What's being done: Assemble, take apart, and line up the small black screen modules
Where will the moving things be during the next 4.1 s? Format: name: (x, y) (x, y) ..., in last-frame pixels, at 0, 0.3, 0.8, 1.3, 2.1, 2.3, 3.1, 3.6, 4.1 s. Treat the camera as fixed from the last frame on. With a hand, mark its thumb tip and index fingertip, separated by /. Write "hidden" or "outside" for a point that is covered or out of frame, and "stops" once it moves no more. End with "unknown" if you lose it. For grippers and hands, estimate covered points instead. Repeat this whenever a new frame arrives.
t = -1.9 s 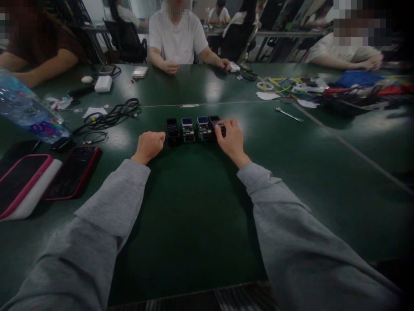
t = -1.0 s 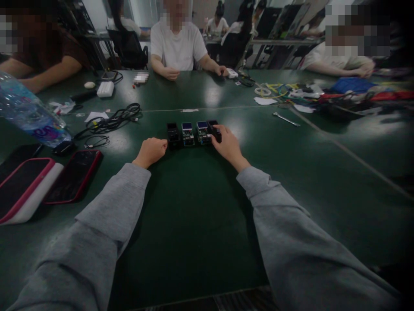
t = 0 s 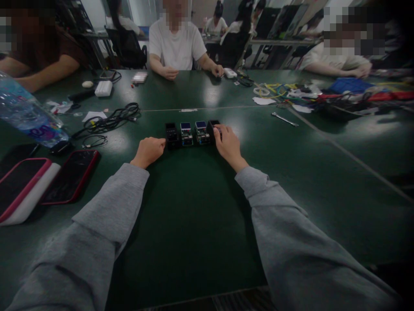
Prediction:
left hand: (161, 143)/(162, 148) (159, 141)/(162, 146) (161, 142)/(168, 138) (167, 145)/(170, 141) (175, 151)/(170, 142) (175, 149)/(169, 142) (175, 147)/(169, 142) (174, 144)/(168, 144) (172, 141)/(167, 145)

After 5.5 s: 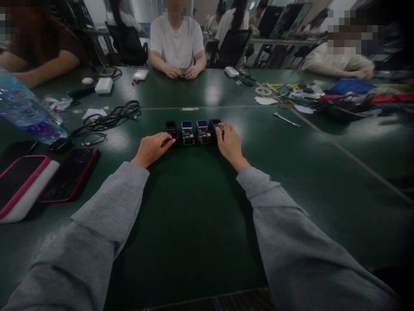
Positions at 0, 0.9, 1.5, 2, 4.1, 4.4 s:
left hand: (174, 141)/(170, 140) (168, 136)/(166, 137) (161, 139)/(163, 133) (162, 139)/(163, 134) unknown
right hand: (218, 127)/(218, 125) (214, 128)/(217, 125) (213, 136)/(217, 125) (223, 128)/(224, 124) stops

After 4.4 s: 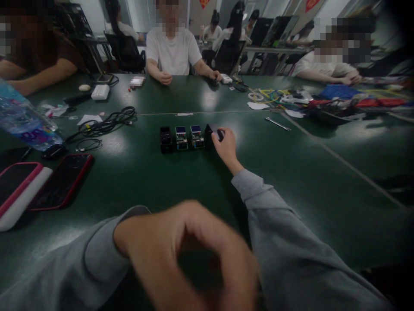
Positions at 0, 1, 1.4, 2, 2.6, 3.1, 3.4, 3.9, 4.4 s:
black module back shell: (213, 135) (209, 135) (261, 176) (347, 208) stops
left hand: (197, 235)/(210, 234) (160, 151)/(155, 155) stops
right hand: (214, 134)/(218, 129) (212, 137)/(216, 131) (270, 179)/(275, 163) (292, 176)/(310, 153) (196, 148)/(196, 139) (206, 141)/(205, 135) (203, 139)/(206, 134) (209, 136)/(206, 135) (200, 140)/(206, 130)

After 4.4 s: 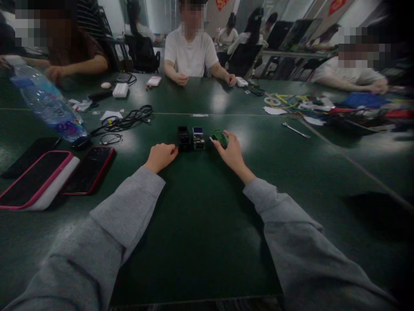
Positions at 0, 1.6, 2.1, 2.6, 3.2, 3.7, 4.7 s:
green circuit board with screen: (219, 139) hidden hidden hidden (188, 168) (187, 171) (186, 175)
black module back shell: (382, 211) (382, 211) hidden hidden (187, 174) (186, 176) (188, 179)

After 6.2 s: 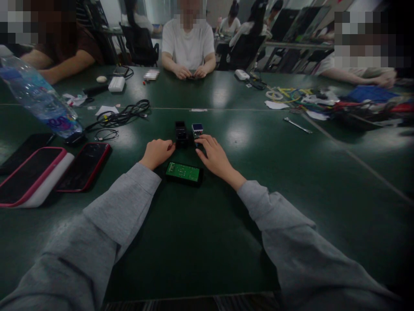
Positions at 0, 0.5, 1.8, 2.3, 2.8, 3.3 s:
green circuit board with screen: (198, 134) (199, 134) (210, 146) (274, 171) outside outside
right hand: (198, 150)/(194, 142) (202, 148)/(195, 142) (214, 156)/(213, 142) unknown

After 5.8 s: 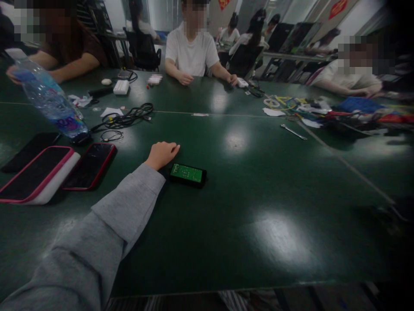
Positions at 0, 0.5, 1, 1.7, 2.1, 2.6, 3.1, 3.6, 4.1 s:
black module front cover: hidden (328, 184) (197, 151) (196, 152) (193, 152) stops

